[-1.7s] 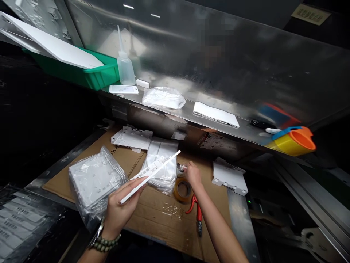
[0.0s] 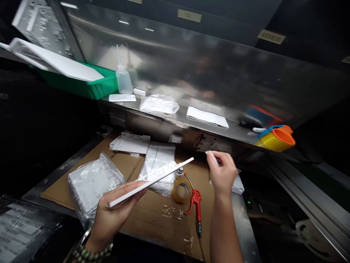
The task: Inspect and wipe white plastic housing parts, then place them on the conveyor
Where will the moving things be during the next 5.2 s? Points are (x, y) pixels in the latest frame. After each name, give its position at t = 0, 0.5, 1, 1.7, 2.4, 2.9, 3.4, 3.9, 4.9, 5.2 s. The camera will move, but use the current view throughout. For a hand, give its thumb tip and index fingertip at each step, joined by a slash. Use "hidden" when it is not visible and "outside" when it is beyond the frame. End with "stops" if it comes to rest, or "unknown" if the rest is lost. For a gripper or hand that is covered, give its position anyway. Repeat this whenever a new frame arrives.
white plastic router housing: (152, 180) (156, 171) (148, 167) (145, 164) (131, 174) (132, 187) (141, 190) (143, 192) (143, 197) (178, 209)
small white wiping sponge: (210, 154) (186, 181) (133, 207) (132, 201) (184, 178) (196, 169) (189, 160) (154, 170) hidden hidden
left hand: (145, 190)/(147, 182) (130, 183)/(128, 155) (132, 162)/(128, 148) (132, 160)/(122, 147) (103, 167)/(114, 168) (106, 190)/(106, 173) (119, 197)/(109, 167) (145, 185)/(143, 166) (123, 191)/(125, 181) (156, 185)/(154, 188)
right hand: (209, 152)/(209, 154) (184, 185)/(181, 177) (142, 213)/(137, 204) (134, 203)/(130, 198) (187, 181)/(183, 178) (197, 171)/(195, 166) (192, 163)/(190, 160) (158, 175)/(155, 169) (188, 186)/(178, 184) (204, 205)/(197, 202)

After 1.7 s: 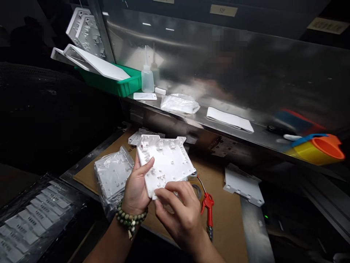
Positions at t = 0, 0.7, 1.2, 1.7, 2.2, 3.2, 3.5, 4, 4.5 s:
white plastic router housing: (166, 162) (152, 169) (148, 182) (158, 186) (163, 189) (159, 193) (192, 210) (214, 215) (217, 210)
small white wiping sponge: (155, 196) (203, 181) (218, 173) (210, 163) (177, 169) hidden hidden hidden hidden
left hand: (154, 157)/(145, 144) (128, 161)/(138, 162) (127, 181)/(126, 165) (139, 190)/(131, 161) (166, 182)/(163, 163) (142, 184)/(142, 175) (171, 183)/(168, 186) (171, 175)/(171, 171) (169, 171)/(168, 169)
right hand: (157, 199)/(155, 193) (206, 184)/(203, 180) (219, 175)/(217, 170) (213, 166)/(210, 163) (180, 175)/(178, 168) (203, 189)/(192, 185) (220, 211)/(211, 207) (243, 225)/(232, 219) (245, 218)/(234, 213)

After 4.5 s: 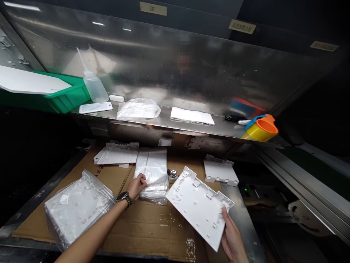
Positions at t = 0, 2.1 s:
white plastic router housing: (200, 207) (168, 204)
clear plastic bag: (151, 170) (167, 200)
left hand: (149, 182)/(148, 180) (150, 180)/(153, 168)
right hand: (223, 207)/(215, 203) (196, 194)/(189, 190)

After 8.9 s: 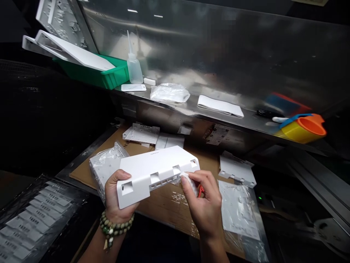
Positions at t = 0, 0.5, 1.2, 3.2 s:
white plastic router housing: (152, 176) (158, 171) (164, 174) (170, 188)
small white wiping sponge: (188, 181) (162, 190) hidden (206, 190)
right hand: (185, 180)/(185, 178) (161, 186)/(160, 183) (210, 166)/(202, 166) (208, 191)/(204, 185)

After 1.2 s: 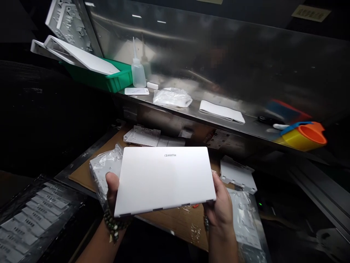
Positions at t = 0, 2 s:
white plastic router housing: (165, 180) (171, 193)
left hand: (110, 172)/(139, 161) (162, 198)/(161, 186)
right hand: (212, 172)/(203, 171) (208, 197)/(204, 190)

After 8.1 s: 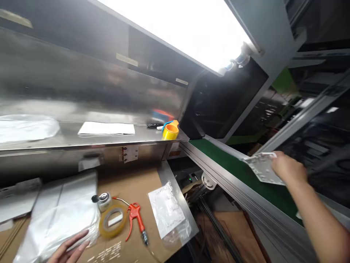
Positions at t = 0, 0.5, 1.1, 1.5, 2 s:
white plastic router housing: hidden outside outside (21, 242) (34, 250)

